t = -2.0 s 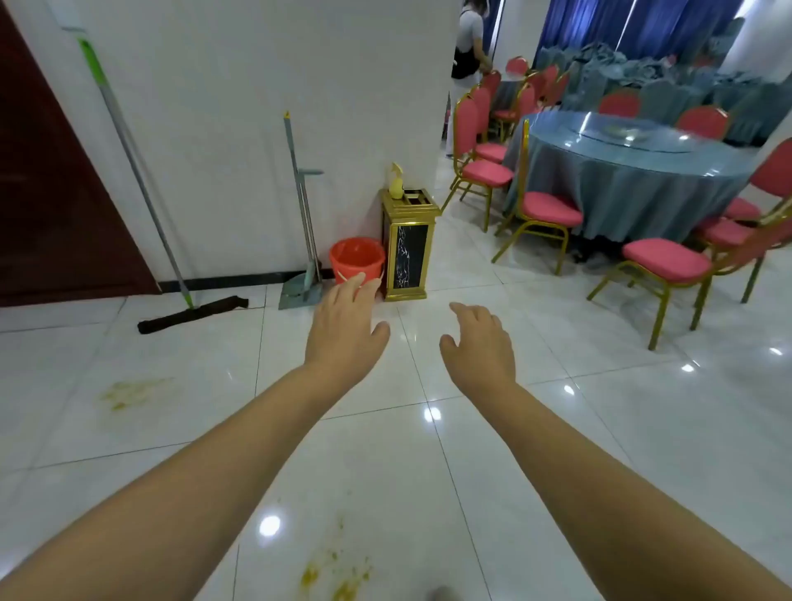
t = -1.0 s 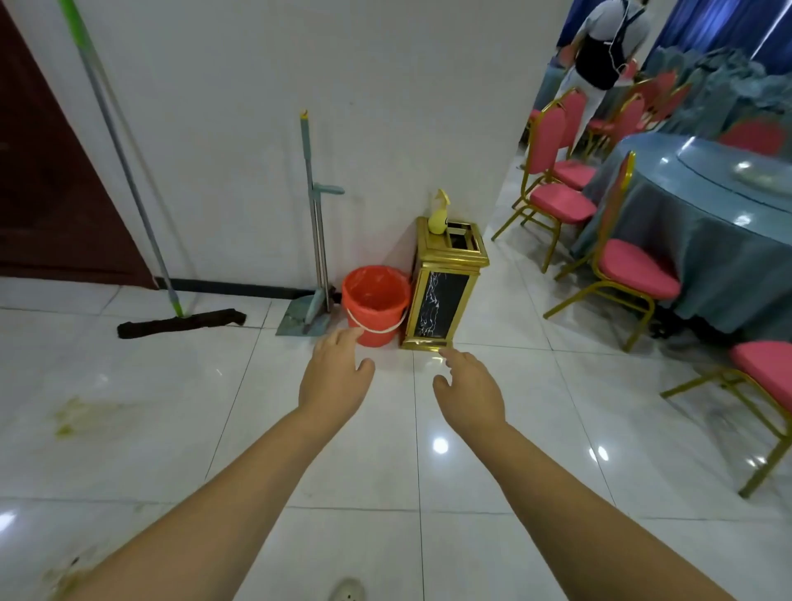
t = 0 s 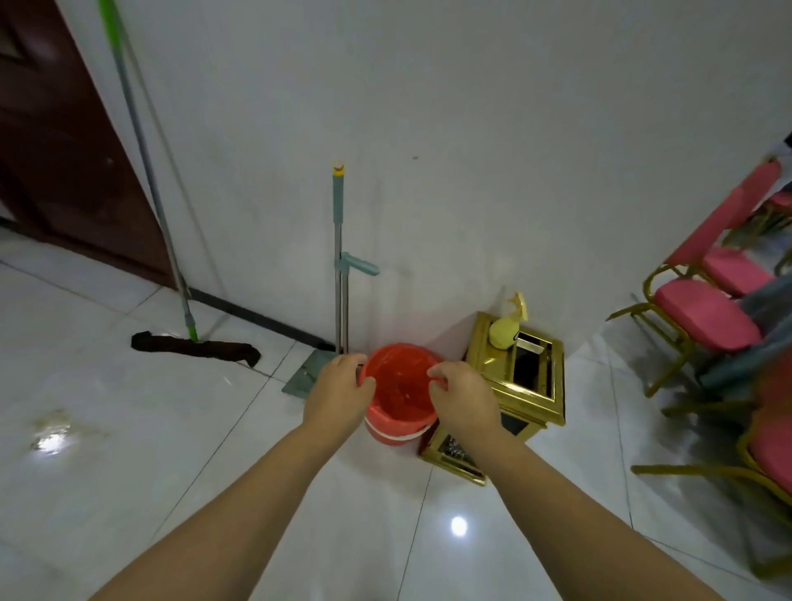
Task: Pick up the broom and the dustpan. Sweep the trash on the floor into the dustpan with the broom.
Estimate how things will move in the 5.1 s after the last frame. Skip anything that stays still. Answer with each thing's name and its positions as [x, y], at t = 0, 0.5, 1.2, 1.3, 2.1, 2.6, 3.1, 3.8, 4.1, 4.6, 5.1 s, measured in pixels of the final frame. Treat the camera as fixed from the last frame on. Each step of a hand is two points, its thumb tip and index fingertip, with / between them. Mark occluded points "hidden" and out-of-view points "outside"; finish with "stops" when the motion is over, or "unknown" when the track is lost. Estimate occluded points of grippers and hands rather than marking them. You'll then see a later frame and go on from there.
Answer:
teal broom with yellow-tipped handle: [338, 275] [338, 275] [338, 275] [331, 276] [299, 295] [296, 303] [242, 344] [117, 509] outside outside outside
teal long-handled dustpan: [309, 374] [309, 374] [309, 374] [328, 272] [341, 291] [313, 301] [260, 361] outside outside outside outside
left hand: [369, 373]/[371, 356] [370, 290]/[368, 286] [361, 256]/[358, 266] [362, 256]/[361, 262] [328, 265]/[335, 271] [316, 281]/[332, 298] [272, 322]/[295, 325] [152, 524]/[202, 504] outside outside unknown
right hand: [434, 377]/[425, 366] [428, 289]/[421, 292] [404, 220]/[398, 223] [403, 221]/[397, 225] [367, 228]/[359, 234] [304, 227]/[318, 256] [266, 278]/[266, 278] [148, 482]/[141, 508] [131, 593]/outside outside outside

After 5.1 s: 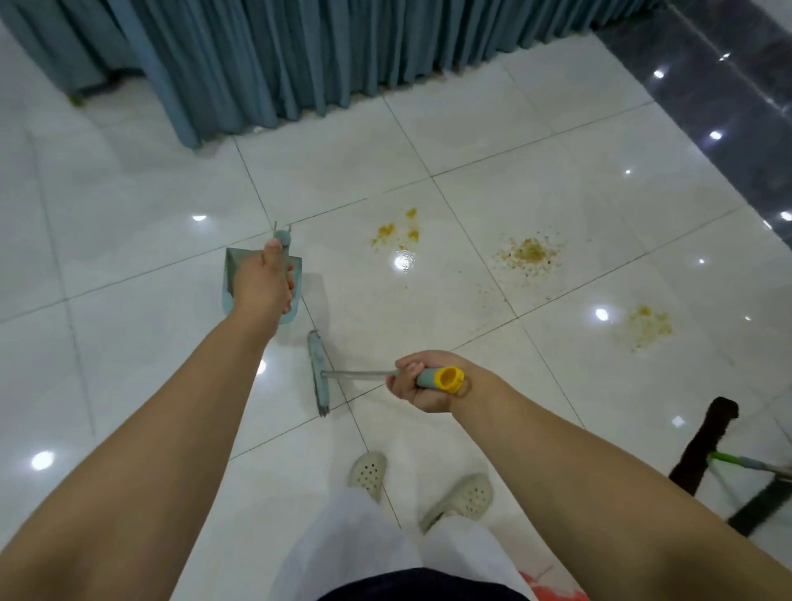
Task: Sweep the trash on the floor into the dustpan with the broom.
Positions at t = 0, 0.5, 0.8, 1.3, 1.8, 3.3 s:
teal broom with yellow-tipped handle: [371, 374] [490, 373] [586, 350] [656, 313] [610, 278] [667, 222]
teal long-handled dustpan: [266, 280] [386, 321] [481, 310] [559, 285] [540, 237] [584, 183]
left hand: [271, 235]/[293, 265] [372, 271]/[395, 297] [479, 268]/[491, 292] [557, 249]/[570, 273] [541, 193]/[549, 218] [588, 147]/[601, 169]
right hand: [397, 368]/[398, 371] [518, 371]/[518, 371] [616, 348]/[616, 351] [682, 314]/[684, 317] [633, 278]/[631, 277] [691, 220]/[691, 218]

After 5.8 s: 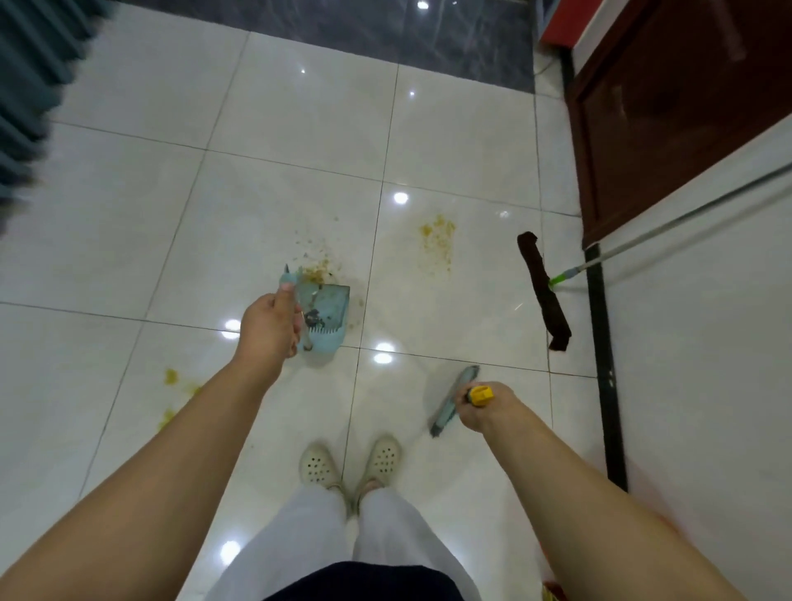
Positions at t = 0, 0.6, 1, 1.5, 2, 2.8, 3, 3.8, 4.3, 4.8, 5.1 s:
teal broom with yellow-tipped handle: [464, 399] [377, 295] [299, 232] [299, 192] [305, 185] [370, 113] [370, 116] [326, 145] [334, 116] [289, 145] [303, 115]
teal long-handled dustpan: [319, 316] [254, 265] [183, 182] [181, 141] [186, 131] [254, 77] [267, 68] [230, 81] [198, 101] [166, 99] [165, 79]
left hand: [286, 277]/[303, 308] [221, 233]/[239, 263] [156, 162]/[172, 191] [164, 122]/[180, 148] [168, 121]/[180, 144] [233, 69]/[251, 90] [246, 63]/[266, 82] [203, 65]/[227, 89] [164, 87]/[190, 106] [142, 84]/[169, 103] [139, 48]/[169, 75]
right hand: [479, 388]/[480, 386] [376, 289]/[379, 280] [293, 232]/[288, 222] [311, 199]/[303, 192] [306, 195]/[300, 187] [375, 124]/[374, 125] [375, 128]/[374, 130] [345, 155]/[346, 149] [348, 121]/[347, 110] [308, 155]/[310, 157] [326, 123]/[328, 120]

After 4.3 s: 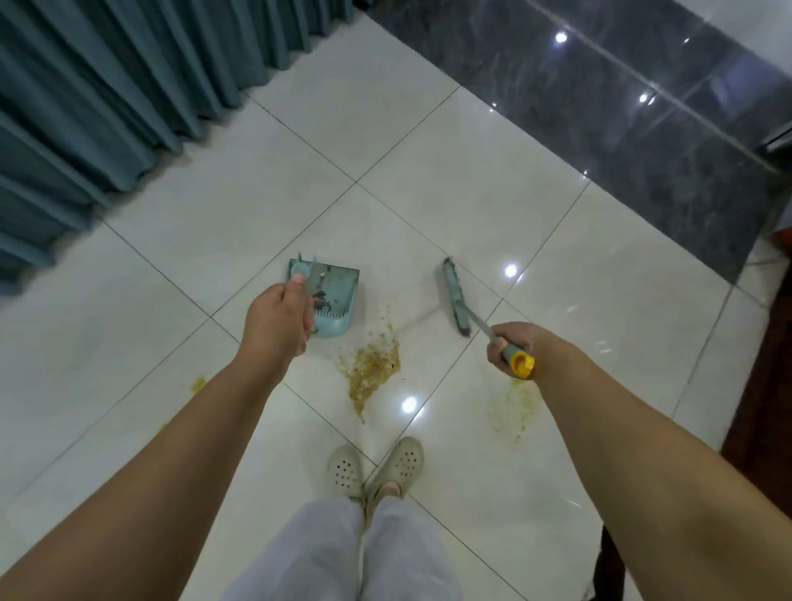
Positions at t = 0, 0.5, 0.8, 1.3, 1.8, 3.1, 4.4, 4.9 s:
teal broom with yellow-tipped handle: [483, 326] [411, 339] [446, 322] [545, 242] [522, 240] [474, 202] [487, 388] [457, 436]
teal long-handled dustpan: [325, 296] [291, 282] [303, 262] [398, 200] [440, 153] [382, 183] [303, 405] [305, 438]
left hand: [296, 271]/[313, 299] [274, 255]/[291, 288] [293, 221]/[312, 255] [373, 163]/[391, 194] [420, 135]/[440, 159] [357, 166]/[378, 190] [262, 368]/[297, 389] [260, 401]/[295, 427]
right hand: [497, 339]/[502, 336] [425, 363]/[425, 370] [467, 345]/[471, 351] [555, 255]/[560, 254] [531, 265]/[534, 269] [485, 221]/[484, 226] [522, 410]/[529, 416] [481, 458]/[485, 460]

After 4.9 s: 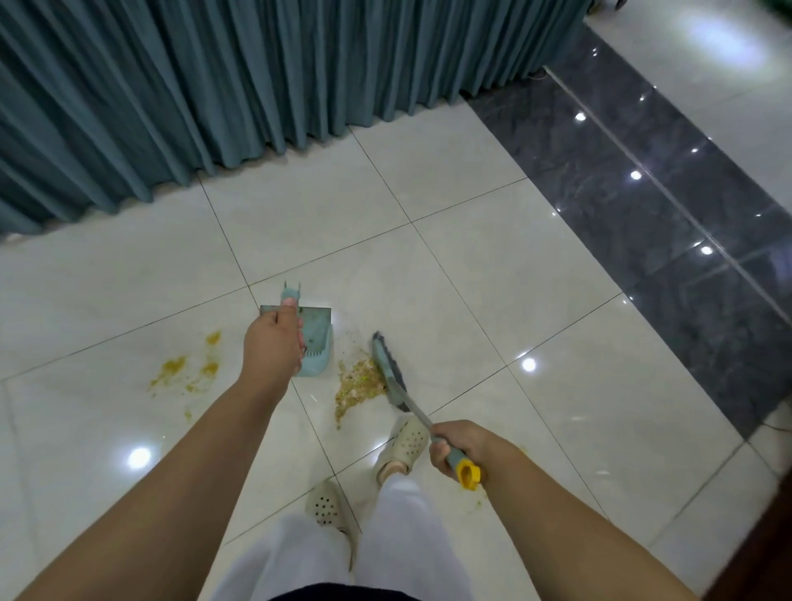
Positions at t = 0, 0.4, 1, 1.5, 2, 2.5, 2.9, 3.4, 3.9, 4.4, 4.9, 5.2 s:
teal broom with yellow-tipped handle: [418, 414] [433, 380] [424, 264] [408, 246] [409, 305] [387, 255] [339, 286] [364, 334] [413, 380] [420, 387] [431, 452] [448, 453]
teal long-handled dustpan: [306, 336] [299, 323] [292, 275] [279, 265] [289, 262] [253, 276] [227, 318] [220, 354] [203, 412] [221, 439] [236, 463] [250, 457]
pile of yellow-brown food scraps: [359, 384] [357, 379] [357, 379] [357, 379] [357, 379] [357, 379] [357, 379] [357, 379] [352, 395] [353, 406] [354, 437] [359, 449]
left hand: [287, 293]/[303, 324] [278, 284]/[294, 315] [263, 247]/[285, 271] [246, 257]/[272, 276] [269, 243]/[297, 263] [215, 271]/[247, 286] [189, 322]/[220, 330] [169, 348]/[208, 358] [141, 393]/[184, 410] [154, 421]/[197, 433] [178, 426]/[215, 452] [192, 418]/[228, 450]
right hand: [432, 441]/[435, 441] [448, 401]/[449, 401] [440, 279]/[442, 277] [416, 258]/[417, 260] [430, 316]/[433, 319] [396, 268]/[401, 270] [356, 296]/[358, 300] [404, 337]/[395, 335] [460, 385]/[449, 380] [446, 403]/[444, 398] [473, 472]/[463, 457] [488, 471]/[477, 457]

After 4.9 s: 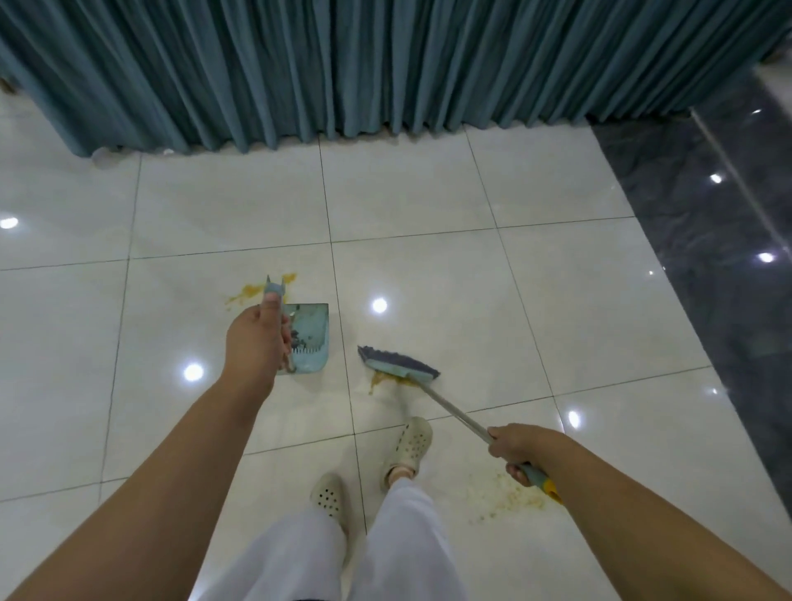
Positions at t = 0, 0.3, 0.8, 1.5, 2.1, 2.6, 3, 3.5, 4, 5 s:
teal broom with yellow-tipped handle: [460, 416] [478, 421] [444, 439] [450, 386] [501, 349] [621, 334] [598, 330] [471, 286] [375, 279] [285, 264]
teal long-handled dustpan: [302, 336] [315, 334] [314, 338] [323, 309] [423, 245] [483, 216] [469, 198] [354, 151] [263, 133] [221, 142]
left hand: [270, 286]/[289, 320] [282, 283]/[300, 321] [286, 287]/[304, 322] [296, 261]/[312, 293] [404, 195]/[414, 225] [462, 177]/[470, 203] [449, 161]/[456, 188] [335, 119]/[341, 144] [259, 106]/[261, 130] [203, 108]/[211, 134]
right hand: [497, 447]/[490, 434] [514, 448]/[505, 436] [459, 472]/[454, 475] [463, 411]/[462, 414] [525, 376]/[515, 372] [631, 356]/[641, 359] [595, 341]/[598, 343] [454, 301]/[456, 307] [358, 310]/[374, 307] [291, 289]/[295, 287]

